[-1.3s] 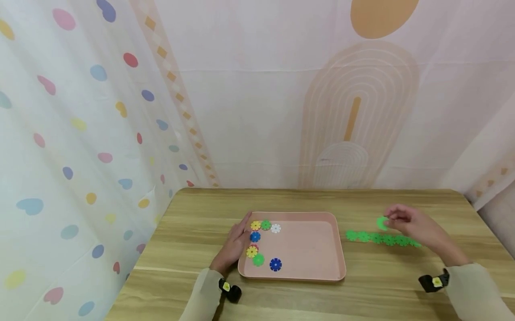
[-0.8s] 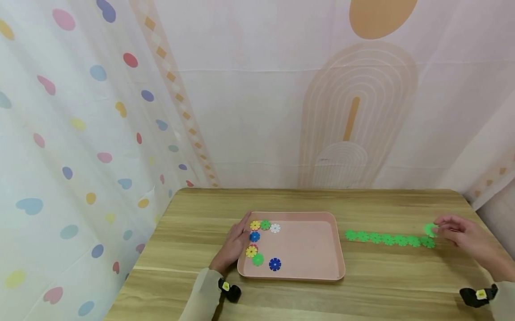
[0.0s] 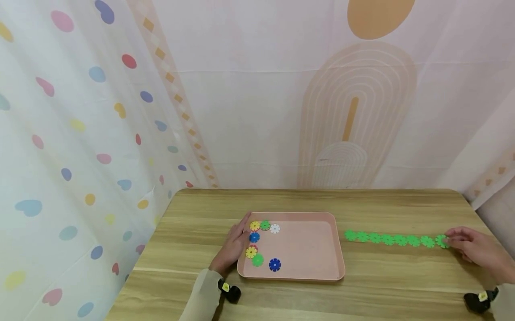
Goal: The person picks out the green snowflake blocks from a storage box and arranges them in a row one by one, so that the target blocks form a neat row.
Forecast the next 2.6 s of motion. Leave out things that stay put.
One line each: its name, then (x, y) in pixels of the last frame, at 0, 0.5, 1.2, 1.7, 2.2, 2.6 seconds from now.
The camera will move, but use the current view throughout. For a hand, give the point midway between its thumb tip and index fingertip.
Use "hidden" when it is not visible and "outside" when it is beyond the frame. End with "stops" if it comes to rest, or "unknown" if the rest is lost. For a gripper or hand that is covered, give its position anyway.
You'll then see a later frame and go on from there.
right hand: (432, 234) (433, 235) (430, 235) (413, 221) (345, 211) (301, 217)

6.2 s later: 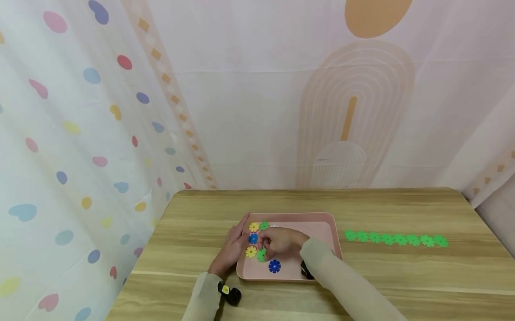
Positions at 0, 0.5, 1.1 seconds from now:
green snowflake block: (262, 255) (266, 254) (273, 239)
right hand: (251, 253) (254, 251) (261, 235)

